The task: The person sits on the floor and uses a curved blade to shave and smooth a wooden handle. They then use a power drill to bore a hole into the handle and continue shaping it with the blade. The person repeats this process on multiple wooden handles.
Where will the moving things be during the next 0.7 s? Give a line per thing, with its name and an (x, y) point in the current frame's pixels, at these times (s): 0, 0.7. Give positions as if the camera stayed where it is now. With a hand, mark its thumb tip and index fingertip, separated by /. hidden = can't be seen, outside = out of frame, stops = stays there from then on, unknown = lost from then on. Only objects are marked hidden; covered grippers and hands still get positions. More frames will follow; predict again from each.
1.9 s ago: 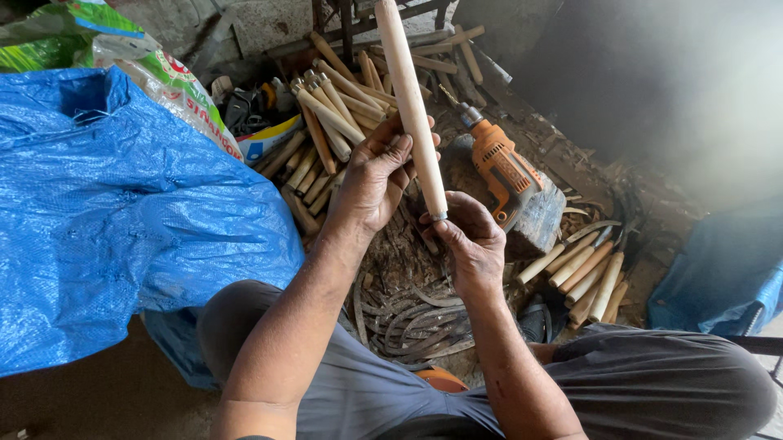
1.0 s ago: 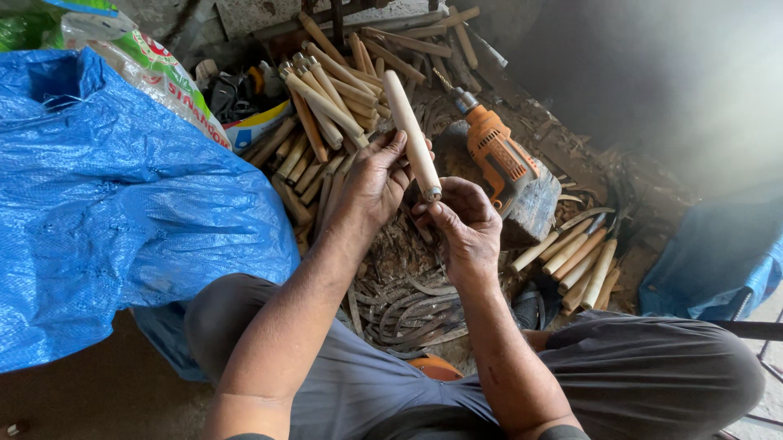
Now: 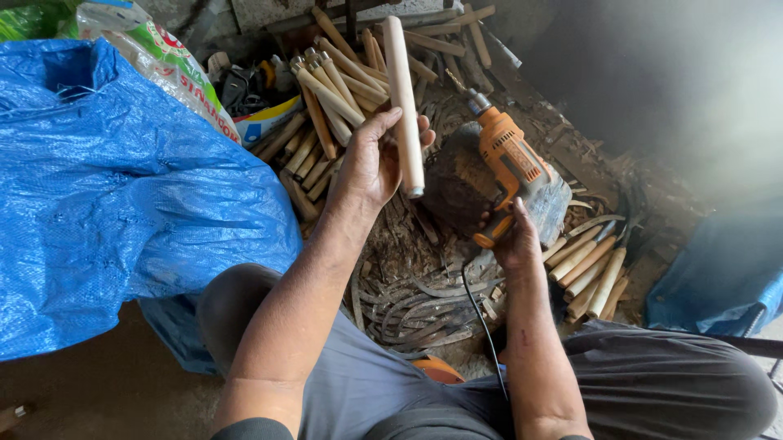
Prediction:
pale wooden handle with metal ferrule: (404, 106) (372, 110)
left hand: (393, 114)/(407, 106) (356, 90)/(379, 94)

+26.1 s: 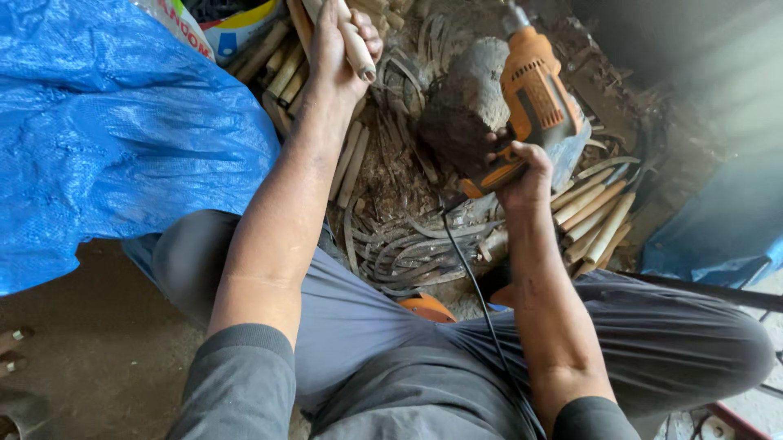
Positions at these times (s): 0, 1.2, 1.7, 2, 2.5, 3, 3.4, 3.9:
pale wooden handle with metal ferrule: (349, 33) hidden (369, 69) (378, 64) (387, 31) (479, 78) (495, 43) (434, 71)
curved metal blade: hidden hidden hidden hidden (439, 145) (573, 59) (603, 32) (620, 42)
right hand: (516, 139)/(511, 115) (548, 150)/(565, 150) (408, 221)/(423, 204) (406, 218)/(408, 203) (428, 148)/(439, 144) (637, 39)/(672, 33) (550, 66)/(542, 58) (593, 55)/(583, 67)

